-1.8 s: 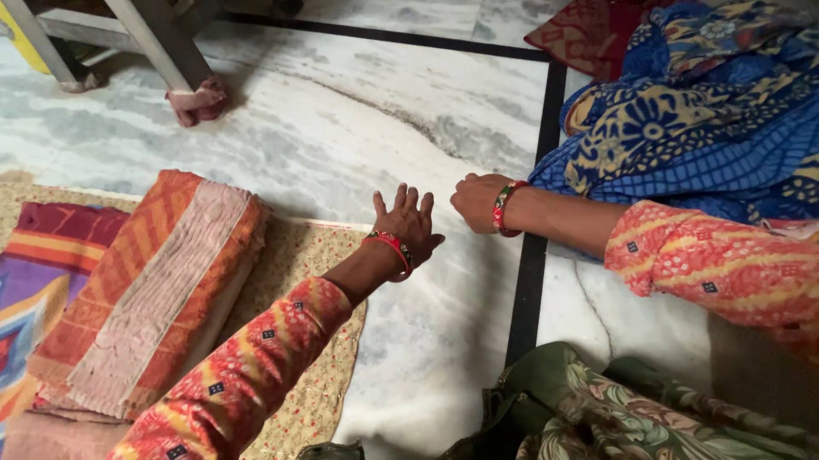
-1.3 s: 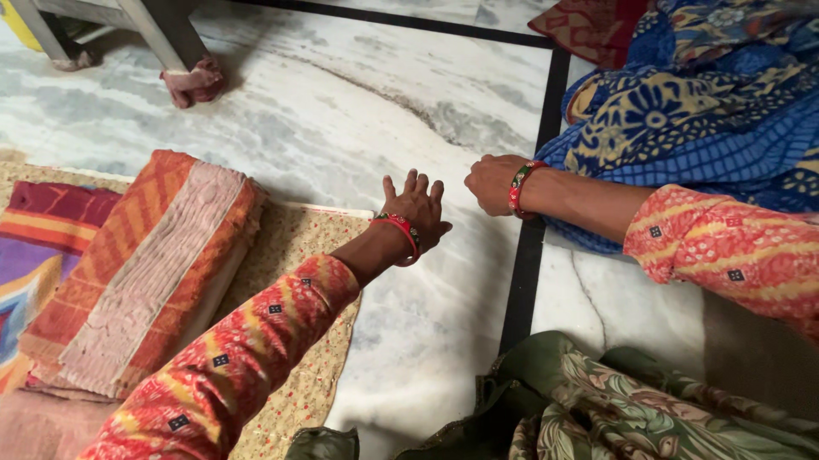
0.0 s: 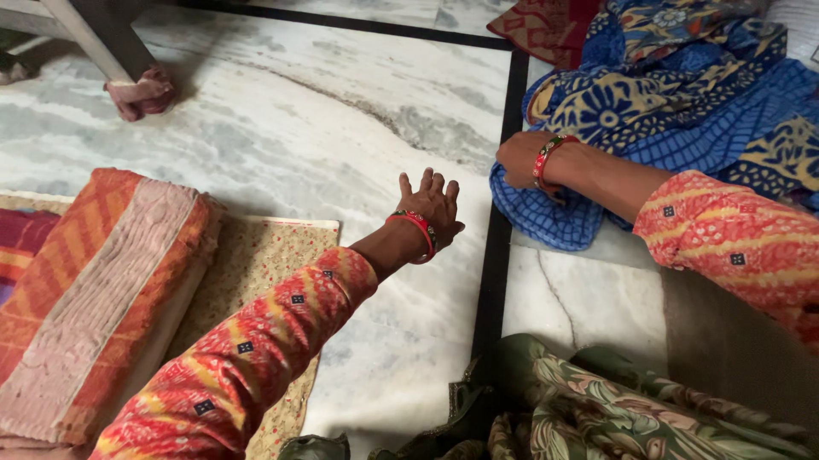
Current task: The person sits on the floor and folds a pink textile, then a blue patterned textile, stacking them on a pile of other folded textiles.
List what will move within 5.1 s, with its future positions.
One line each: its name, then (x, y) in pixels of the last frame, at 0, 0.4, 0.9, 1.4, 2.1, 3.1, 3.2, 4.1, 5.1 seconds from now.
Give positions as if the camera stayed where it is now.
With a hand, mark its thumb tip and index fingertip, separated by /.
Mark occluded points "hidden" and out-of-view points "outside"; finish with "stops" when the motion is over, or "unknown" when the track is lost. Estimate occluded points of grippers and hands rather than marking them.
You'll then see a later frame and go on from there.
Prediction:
blue patterned textile: (665, 112) (665, 112) (665, 112) (665, 112) (665, 112) (665, 112) (665, 112) (670, 106) (675, 68)
left hand: (460, 223)/(451, 181) (474, 221)/(466, 180) (477, 221)/(470, 182) (467, 223)/(458, 187) (464, 225)/(454, 188) (462, 226)/(453, 188) (464, 226)/(455, 188) (477, 228)/(469, 192) (479, 201)/(457, 180)
right hand: (522, 174)/(527, 172) (530, 168)/(532, 167) (544, 169)/(552, 166) (538, 169)/(546, 165) (540, 169)/(548, 166) (539, 167)/(547, 164) (539, 165)/(547, 164) (588, 133)/(588, 114) (436, 126)/(442, 137)

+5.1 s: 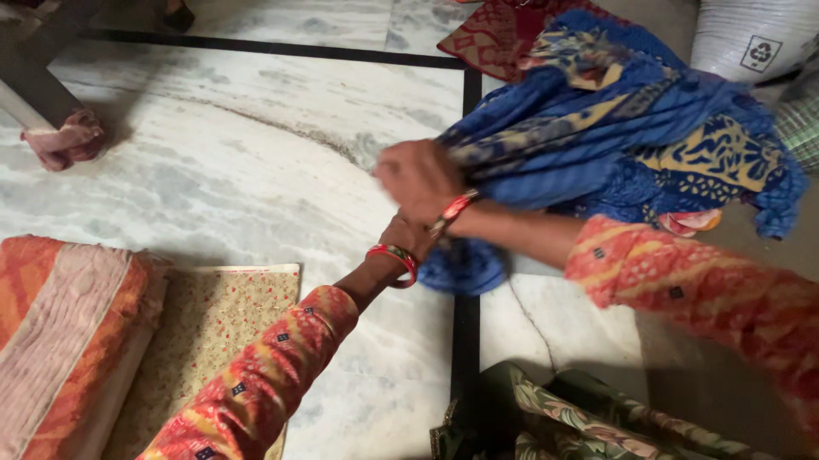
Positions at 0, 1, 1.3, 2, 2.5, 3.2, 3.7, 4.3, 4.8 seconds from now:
blue patterned textile: (608, 134) (431, 165) (477, 156) (434, 163) (410, 191) (399, 230) (380, 209) (391, 280) (352, 260)
left hand: (440, 235)/(416, 214) (100, 134)/(116, 134) (276, 170)/(268, 158) (171, 168)/(148, 149) (172, 189)/(139, 184) (201, 186)/(199, 143) (12, 149)/(18, 130) (301, 210)/(278, 176) (71, 169)/(55, 163)
right hand: (383, 171)/(390, 181) (491, 189)/(490, 166) (395, 145)/(381, 119) (384, 202)/(369, 134) (451, 162)/(454, 155) (363, 209)/(353, 162) (529, 143)/(545, 137) (279, 198)/(284, 172) (389, 291)/(374, 240)

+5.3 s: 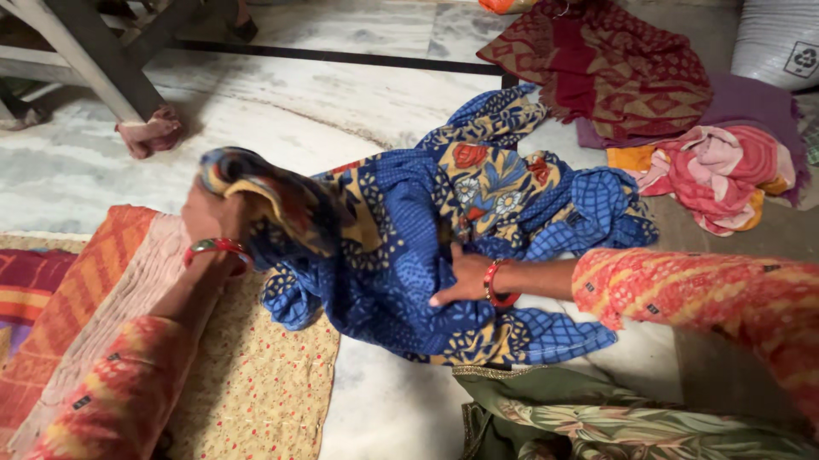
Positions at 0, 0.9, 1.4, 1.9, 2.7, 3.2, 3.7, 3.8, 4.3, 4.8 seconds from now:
blue patterned textile: (422, 236) (417, 191) (422, 217) (396, 234) (374, 183) (382, 215) (385, 213) (376, 192) (381, 188) (390, 230)
left hand: (240, 184)/(220, 172) (221, 182)/(197, 177) (238, 180)/(199, 168) (295, 124)/(275, 107) (1, 213)/(1, 206) (248, 122)/(239, 117) (269, 129)/(266, 121) (223, 131)/(225, 125) (88, 192)/(88, 183) (274, 99)/(267, 88)
right hand: (437, 304)/(458, 246) outside (471, 104)/(474, 86) (308, 156)/(313, 141) outside (387, 96)/(380, 81) (331, 50)/(329, 45) outside outside (312, 138)/(302, 116)

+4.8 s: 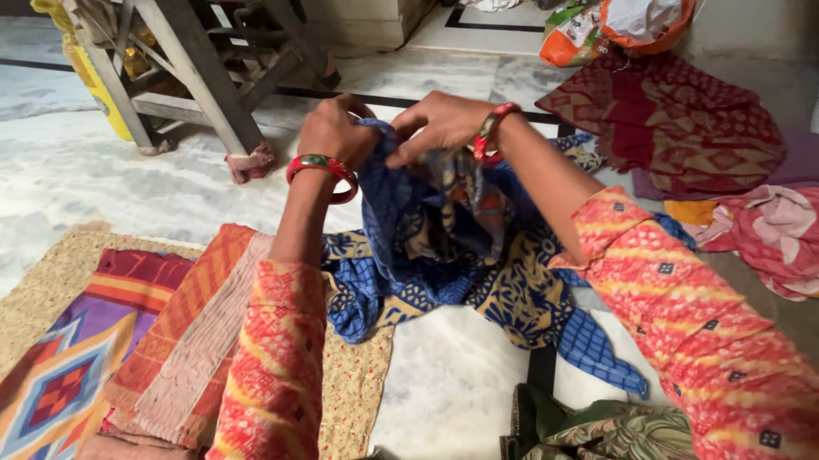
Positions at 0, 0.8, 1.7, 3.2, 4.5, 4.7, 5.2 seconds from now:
blue patterned textile: (454, 243) (448, 230) (449, 229) (443, 225) (439, 223) (426, 211) (439, 226)
left hand: (371, 128)/(365, 119) (347, 128)/(349, 128) (328, 110)/(330, 132) (317, 94)/(321, 99) (292, 67)/(285, 86) (187, 64)/(194, 75) (362, 130)/(341, 95)
right hand: (399, 161)/(391, 143) (427, 139)/(442, 131) (432, 142)/(445, 154) (456, 106)/(446, 100) (443, 146)/(449, 138) (500, 138)/(500, 134) (411, 85)/(423, 87)

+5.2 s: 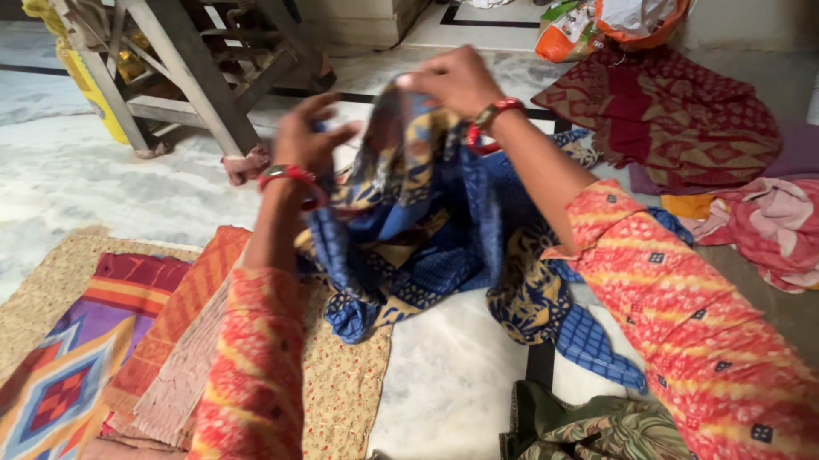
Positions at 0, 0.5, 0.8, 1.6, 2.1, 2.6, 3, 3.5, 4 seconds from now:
blue patterned textile: (435, 224) (436, 222) (423, 204) (433, 227) (412, 214) (407, 198) (424, 217) (433, 225) (424, 217)
left hand: (356, 128)/(334, 94) (329, 83)/(333, 96) (206, 53)/(221, 76) (413, 149)/(403, 121) (303, 106)/(305, 100) (216, 112)/(215, 122) (263, 174)/(254, 178) (395, 131)/(383, 146) (313, 113)/(319, 133)
right hand: (404, 82)/(417, 84) (392, 126)/(416, 128) (455, 118)/(461, 107) (411, 120)/(416, 108) (435, 120)/(442, 111) (520, 75)/(526, 68) (498, 93)/(519, 90) (399, 128)/(395, 133) (445, 121)/(448, 124)

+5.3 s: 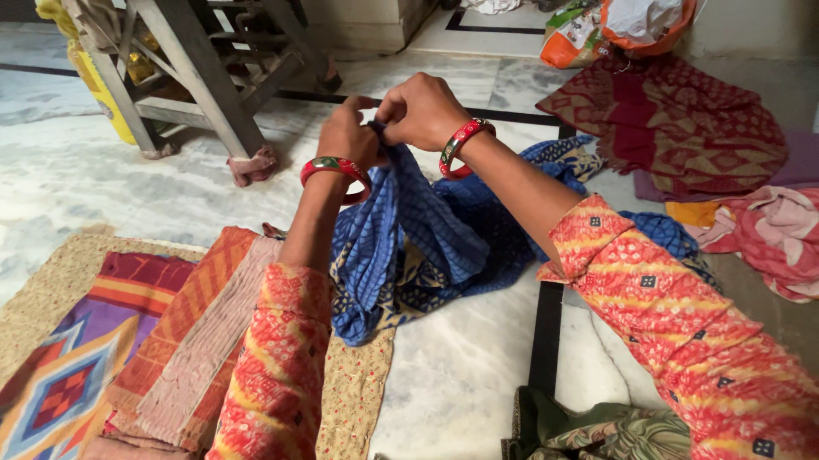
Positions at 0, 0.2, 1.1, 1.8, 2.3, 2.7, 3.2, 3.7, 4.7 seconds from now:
blue patterned textile: (435, 236) (435, 237) (429, 230) (420, 192) (402, 226) (410, 232) (428, 247) (435, 228) (451, 216)
left hand: (371, 130)/(371, 102) (372, 121)/(371, 98) (342, 72)/(340, 83) (209, 51)/(214, 56) (148, 39)/(141, 42) (183, 20)/(191, 26) (383, 114)/(374, 113) (377, 172)/(364, 163) (418, 161)/(424, 105)
right hand: (388, 134)/(383, 121) (382, 129)/(375, 114) (376, 138)/(378, 126) (523, 78)/(534, 72) (430, 230)/(443, 210) (447, 221)/(451, 206) (379, 118)/(377, 102) (431, 42)/(424, 47) (458, 13)/(445, 33)

